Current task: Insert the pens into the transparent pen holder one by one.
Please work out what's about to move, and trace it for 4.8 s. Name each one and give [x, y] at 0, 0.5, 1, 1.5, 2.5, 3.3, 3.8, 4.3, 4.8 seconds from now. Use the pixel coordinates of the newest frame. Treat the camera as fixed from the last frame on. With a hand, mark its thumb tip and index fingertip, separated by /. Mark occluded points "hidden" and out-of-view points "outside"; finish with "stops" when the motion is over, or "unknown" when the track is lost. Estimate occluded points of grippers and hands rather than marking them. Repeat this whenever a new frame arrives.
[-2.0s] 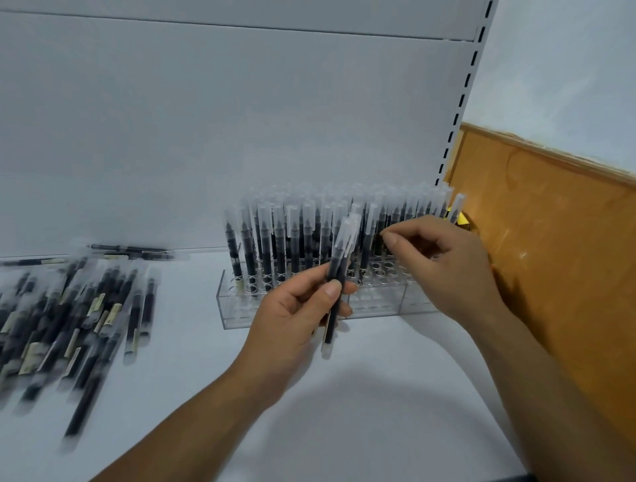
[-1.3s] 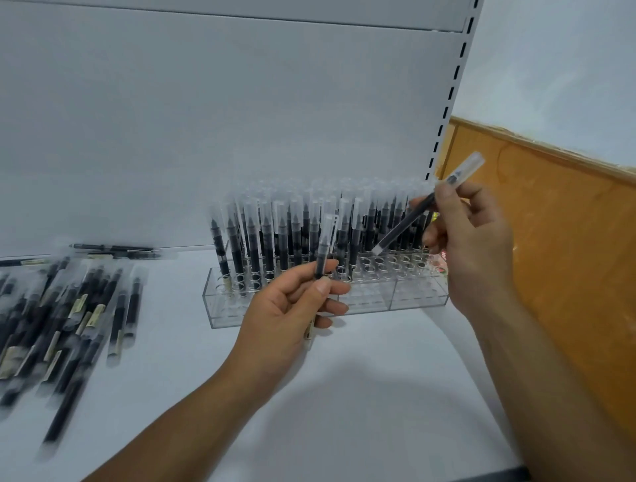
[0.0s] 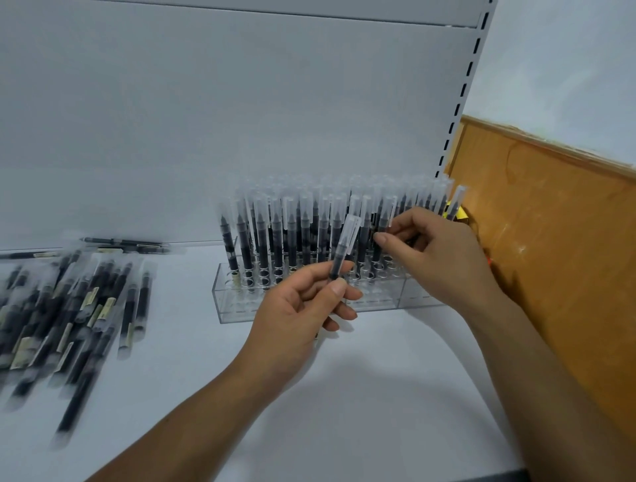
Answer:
black pen with clear cap: [335, 272] [364, 252] [422, 212] [395, 241] hidden hidden hidden hidden hidden
black pen with clear cap: [128, 316] [128, 316] [128, 316] [128, 316] hidden hidden hidden [137, 353] [123, 363]
left hand: [339, 288]/[351, 268] [356, 290]/[349, 252] [337, 317]/[339, 274] [334, 315]/[339, 270] outside outside outside outside outside
right hand: [377, 232]/[387, 234] [383, 229]/[372, 236] [427, 196]/[426, 198] [392, 231]/[396, 241] [34, 330]/[58, 283] [80, 316]/[80, 306] [47, 366]/[72, 362] [112, 303]/[123, 305] [136, 305]/[140, 297]

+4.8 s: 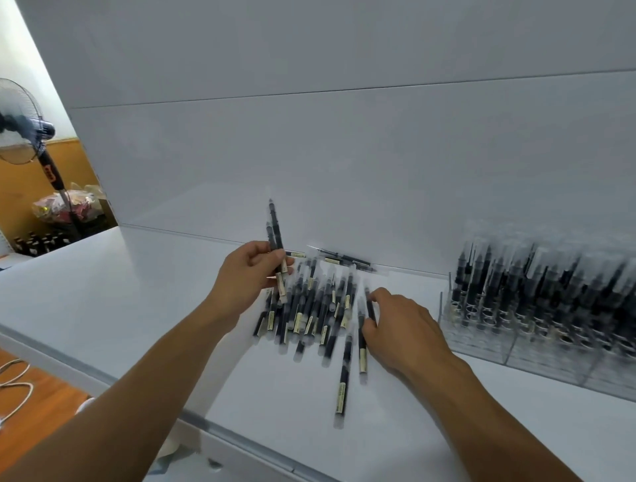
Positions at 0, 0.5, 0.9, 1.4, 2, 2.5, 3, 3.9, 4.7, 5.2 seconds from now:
black pen with clear cap: [373, 313] [374, 323] [499, 316] outside outside outside hidden hidden hidden hidden
black pen with clear cap: [277, 234] [348, 239] [446, 250] outside outside outside outside outside outside hidden
black pen with clear cap: [276, 260] [344, 273] [436, 281] [634, 352] outside outside outside outside outside outside
left hand: [280, 251]/[283, 252] [350, 257]/[356, 255] [444, 276]/[450, 271] outside outside outside outside outside outside outside
right hand: [368, 311]/[368, 305] [375, 334]/[392, 346] [510, 345]/[528, 359] outside outside outside outside outside outside outside

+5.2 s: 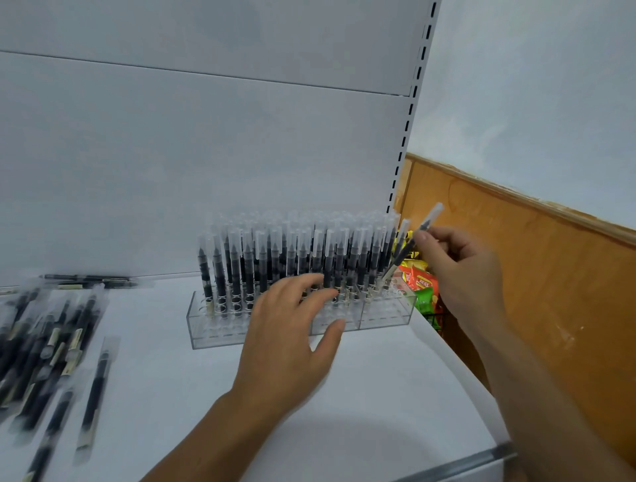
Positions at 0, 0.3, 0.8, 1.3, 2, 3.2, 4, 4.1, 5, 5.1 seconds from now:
black pen with clear cap: [410, 245] [400, 250] [390, 262] hidden hidden hidden hidden hidden hidden hidden
black pen with clear cap: [95, 398] [95, 398] [95, 398] [98, 404] [102, 412] [70, 393] [199, 322] [248, 306] [413, 236] [410, 238]
black pen with clear cap: hidden hidden hidden hidden hidden outside [150, 314] [205, 309] [305, 328] [305, 328]
black pen with clear cap: [52, 434] [52, 434] [52, 434] [48, 437] [43, 442] hidden [127, 303] [184, 301] [291, 311] [291, 311]
left hand: [342, 318]/[337, 289] [334, 330]/[332, 297] [333, 330]/[332, 296] [197, 312]/[201, 283] [69, 418]/[43, 412] outside [157, 278]/[163, 289] [212, 281]/[216, 289] [313, 307]/[317, 308] [313, 307]/[317, 309]
right hand: [418, 232]/[413, 234] [404, 234]/[403, 238] [387, 259]/[391, 263] [287, 318]/[286, 316] [70, 410]/[99, 406] [66, 385]/[66, 365] [198, 316]/[203, 316] [243, 309]/[249, 308] [409, 237]/[410, 232] [406, 237]/[407, 232]

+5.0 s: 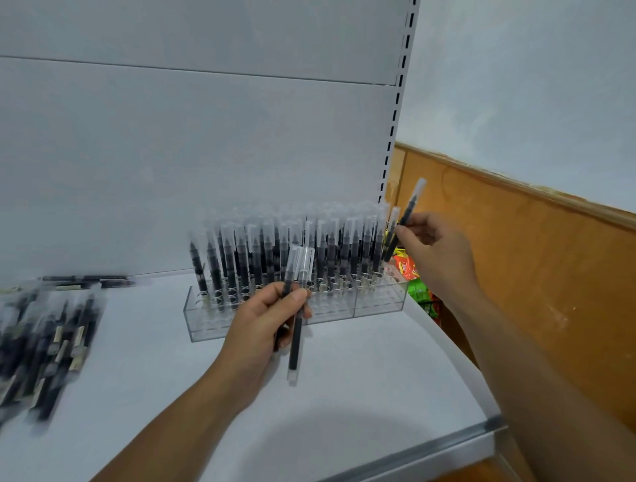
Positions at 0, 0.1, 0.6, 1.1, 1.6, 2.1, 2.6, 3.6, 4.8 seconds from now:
black pen with clear cap: [402, 224] [399, 225] [389, 249] [386, 247] hidden hidden hidden hidden hidden
black pen with clear cap: [299, 316] [299, 316] [299, 317] [297, 317] [232, 272] [190, 248] [194, 275] [192, 284] [192, 284]
black pen with clear cap: [284, 300] [284, 300] [285, 300] [285, 291] [168, 294] [136, 315] [141, 316] [183, 260] [207, 276]
left hand: [305, 295]/[310, 296] [305, 295]/[310, 297] [305, 295]/[310, 296] [307, 296]/[309, 295] [163, 267]/[198, 288] [117, 280]/[175, 299] [121, 284]/[179, 301] [181, 306]/[173, 287] [184, 303]/[177, 281]
right hand: [399, 224]/[400, 220] [396, 225]/[397, 220] [383, 256]/[389, 260] [324, 276]/[320, 281] [238, 241]/[242, 246] [190, 225]/[194, 225] [185, 257]/[195, 258] [201, 226]/[196, 228] [206, 281]/[213, 287]

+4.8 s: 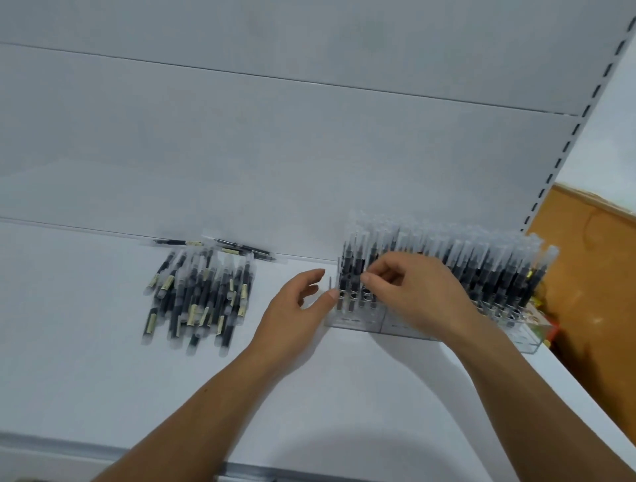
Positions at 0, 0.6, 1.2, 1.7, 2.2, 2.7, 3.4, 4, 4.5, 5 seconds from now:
black pen with clear cap: hidden hidden [247, 285] [237, 275] [235, 265] [231, 271] [250, 260] [415, 251] [383, 254] [370, 271]
black pen with clear cap: hidden hidden hidden [149, 325] [149, 325] [147, 317] [198, 273] [340, 287] [343, 300] [344, 301]
black pen with clear cap: hidden hidden [162, 299] [159, 289] [134, 311] [139, 312] [188, 274] [330, 286] [333, 299] [335, 301]
left hand: [335, 288]/[327, 268] [164, 279]/[158, 272] [178, 283]/[150, 306] [142, 300]/[141, 314] [122, 326]/[98, 349] [160, 309]/[125, 314] [204, 263]/[207, 286] [345, 277]/[350, 286] [348, 296]/[354, 303] [352, 297]/[354, 303]
right hand: [360, 274]/[363, 281] [233, 285]/[239, 281] [238, 283]/[243, 291] [242, 283]/[237, 281] [237, 292]/[237, 287] [234, 290]/[233, 283] [239, 283]/[241, 265] [405, 257]/[404, 257] [376, 252]/[381, 252] [364, 272]/[376, 276]

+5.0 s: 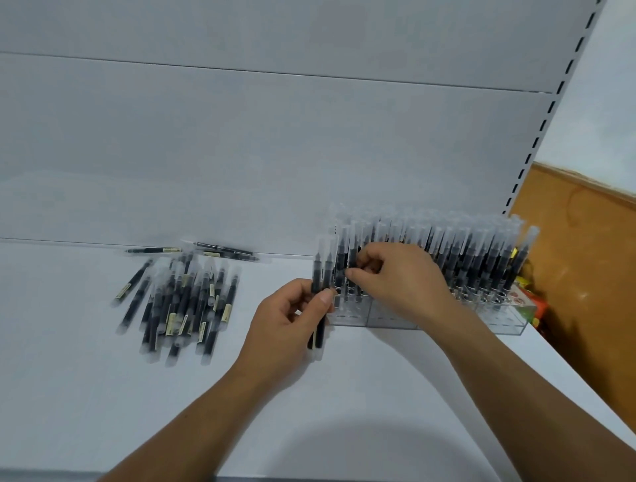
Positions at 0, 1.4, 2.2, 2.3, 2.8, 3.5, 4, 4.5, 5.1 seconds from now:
black pen with clear cap: [324, 298] [393, 233] [374, 268] hidden hidden hidden hidden hidden hidden
black pen with clear cap: [314, 298] [322, 291] [322, 290] [323, 292] [361, 271] [381, 267] [364, 270] hidden hidden
left hand: [331, 293]/[334, 299] [332, 298]/[339, 302] [335, 299]/[340, 305] [336, 299]/[340, 307] [346, 306]/[341, 298] [336, 304]/[322, 271] [321, 292]/[314, 265] [141, 273]/[143, 261] [137, 314]/[143, 300]
right hand: [344, 266]/[357, 269] [400, 212]/[399, 218] [369, 266]/[371, 280] [349, 274]/[348, 281] [370, 241]/[371, 256] [376, 254]/[392, 270] [367, 280]/[373, 291] [228, 295]/[225, 292] [217, 314]/[233, 325]

